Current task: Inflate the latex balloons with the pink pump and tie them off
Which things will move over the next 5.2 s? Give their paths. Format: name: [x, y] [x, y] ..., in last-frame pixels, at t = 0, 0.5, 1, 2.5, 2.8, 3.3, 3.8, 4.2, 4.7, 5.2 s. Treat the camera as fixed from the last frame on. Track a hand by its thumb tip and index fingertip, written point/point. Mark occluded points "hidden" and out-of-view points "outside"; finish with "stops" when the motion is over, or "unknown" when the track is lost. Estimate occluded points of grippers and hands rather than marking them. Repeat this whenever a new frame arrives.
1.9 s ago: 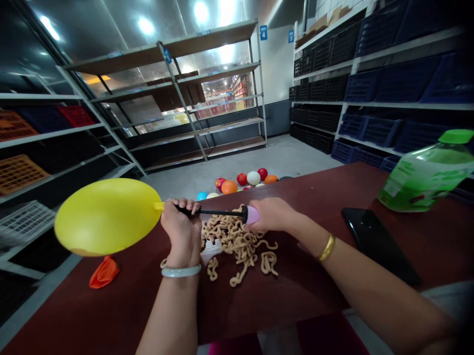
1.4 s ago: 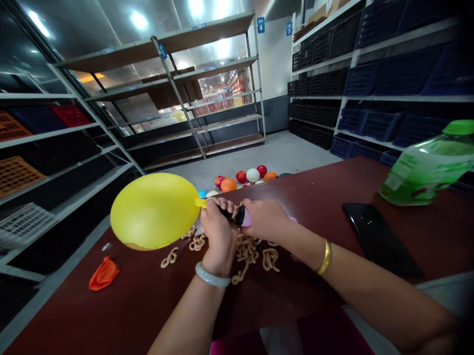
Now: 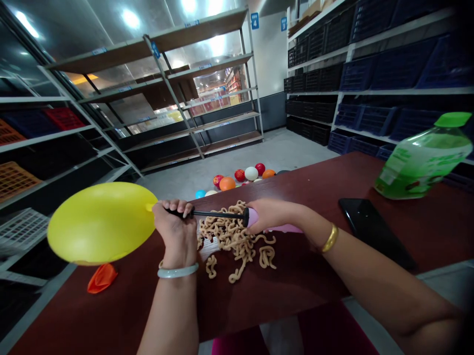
yellow balloon: [102, 223] [153, 189] [112, 242] [168, 210] [93, 213] [163, 206] [73, 219] [158, 216] [108, 218] [157, 211]
pink and black hand pump: [254, 217] [242, 224] [255, 217] [246, 218] [247, 212] [246, 217] [253, 210] [248, 217] [252, 210] [247, 216]
left hand: [169, 198]/[165, 209] [210, 192]/[209, 208] [174, 198]/[168, 207] [218, 198]/[217, 208] [173, 199]/[169, 207] [212, 198]/[211, 209] [169, 198]/[166, 209] [210, 197]/[209, 209] [177, 198]/[172, 206] [213, 198]/[212, 209]
right hand: [250, 234]/[245, 222] [231, 241]/[230, 221] [253, 232]/[248, 219] [238, 231]/[241, 212] [243, 222]/[244, 206] [241, 227]/[243, 212] [248, 219]/[250, 206] [243, 227]/[245, 212] [248, 220]/[249, 206] [241, 226]/[245, 211]

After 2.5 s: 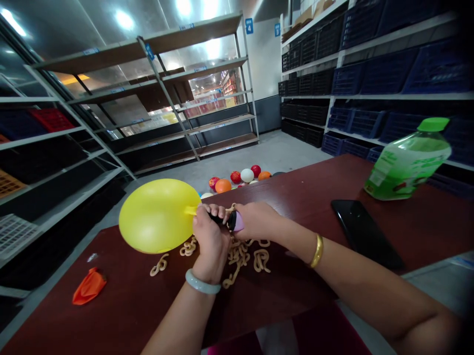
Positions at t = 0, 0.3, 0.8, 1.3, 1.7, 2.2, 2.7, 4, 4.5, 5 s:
yellow balloon: [160, 215] [79, 221] [154, 212] [57, 227] [150, 221] [95, 225] [149, 216] [123, 218] [122, 228] [89, 223]
pink and black hand pump: [240, 222] [242, 216] [241, 221] [247, 214] [242, 220] [246, 214] [241, 219] [244, 214] [242, 219] [247, 212]
left hand: [212, 202]/[211, 212] [166, 204]/[161, 212] [205, 202]/[205, 213] [162, 202]/[158, 214] [203, 201]/[203, 213] [169, 203]/[165, 211] [207, 202]/[206, 213] [184, 200]/[181, 210] [199, 202]/[198, 214] [171, 202]/[169, 210]
right hand: [233, 234]/[236, 215] [237, 226]/[239, 209] [235, 231]/[238, 215] [243, 223]/[245, 209] [238, 230]/[240, 215] [242, 223]/[244, 209] [236, 230]/[240, 215] [238, 224]/[240, 209] [237, 228]/[241, 214] [242, 224]/[244, 209]

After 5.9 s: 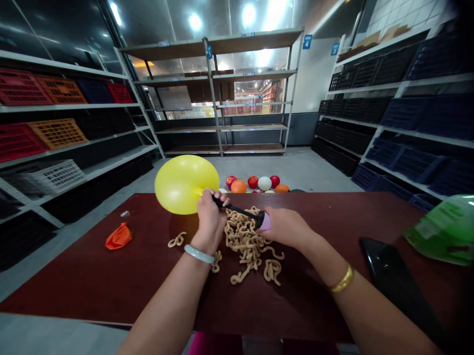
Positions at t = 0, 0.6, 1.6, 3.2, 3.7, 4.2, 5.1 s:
yellow balloon: [187, 184] [185, 198] [184, 201] hidden [227, 162] [187, 154] [197, 161]
pink and black hand pump: [267, 222] [268, 222] [268, 220] [306, 216] stops
piece of beige string: hidden hidden hidden hidden hidden [234, 215] [225, 192]
left hand: [215, 187]/[212, 196] [242, 195]/[242, 204] [239, 193]/[241, 200] unknown
right hand: [260, 230]/[263, 218] [258, 230]/[265, 220] [256, 233]/[258, 211] [271, 204]/[270, 195] [243, 207]/[240, 197] [233, 213]/[232, 211] [226, 172]/[232, 174]

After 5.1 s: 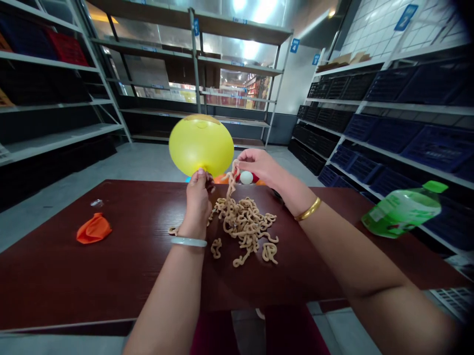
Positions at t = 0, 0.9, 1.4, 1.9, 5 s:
yellow balloon: [201, 147] [203, 144] [204, 142] [211, 155] [197, 147]
piece of beige string: [232, 180] [227, 173] [219, 181] hidden [214, 180]
right hand: [234, 161]/[240, 163] [231, 161]/[230, 163] [228, 177]/[226, 179] [225, 176]/[227, 179] [225, 178]/[225, 184]

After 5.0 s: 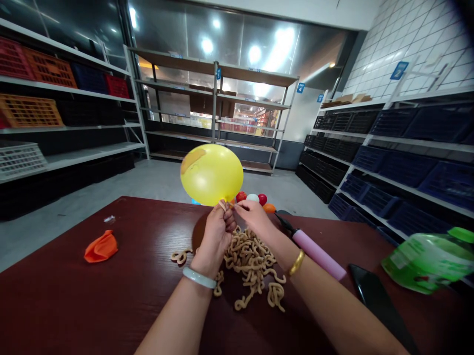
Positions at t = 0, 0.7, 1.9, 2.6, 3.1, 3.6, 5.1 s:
yellow balloon: [212, 175] [231, 178] [246, 179] [232, 180] [228, 173] [237, 175] [252, 205]
piece of beige string: [224, 206] [246, 222] [250, 221] [266, 222] [257, 213] [262, 220] hidden
left hand: [229, 198]/[226, 210] [248, 213]/[250, 219] [253, 217]/[254, 219] [265, 221]/[264, 231] [257, 214]/[252, 224] [267, 219]/[259, 230] unknown
right hand: [234, 204]/[234, 210] [251, 217]/[251, 217] [253, 215]/[253, 214] [268, 203]/[270, 209] [260, 208]/[258, 211] [262, 205]/[260, 212] [173, 209]/[171, 209]

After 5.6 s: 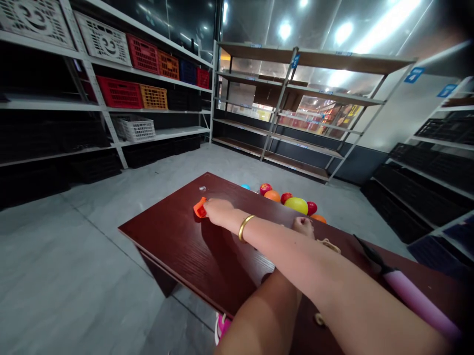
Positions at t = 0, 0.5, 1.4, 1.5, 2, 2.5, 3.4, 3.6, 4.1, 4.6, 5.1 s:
pink and black hand pump: [404, 287] [404, 287] [404, 287] [404, 287] [404, 287] [378, 243] [356, 257] [360, 257] [358, 257] [359, 258] [367, 257]
orange balloon: [200, 208] [284, 194] [363, 222] [361, 224] [340, 221] [303, 205] [323, 216] [328, 218] [333, 219] [306, 208] [303, 200]
right hand: [206, 218]/[207, 217] [291, 188]/[291, 187] [356, 206]/[351, 207] [349, 207]/[345, 208] [369, 222]/[366, 214] [371, 251]/[376, 239] [343, 260]/[350, 252] [345, 258]/[352, 251] [343, 259]/[350, 250] [343, 262]/[350, 252] [352, 259]/[359, 250]

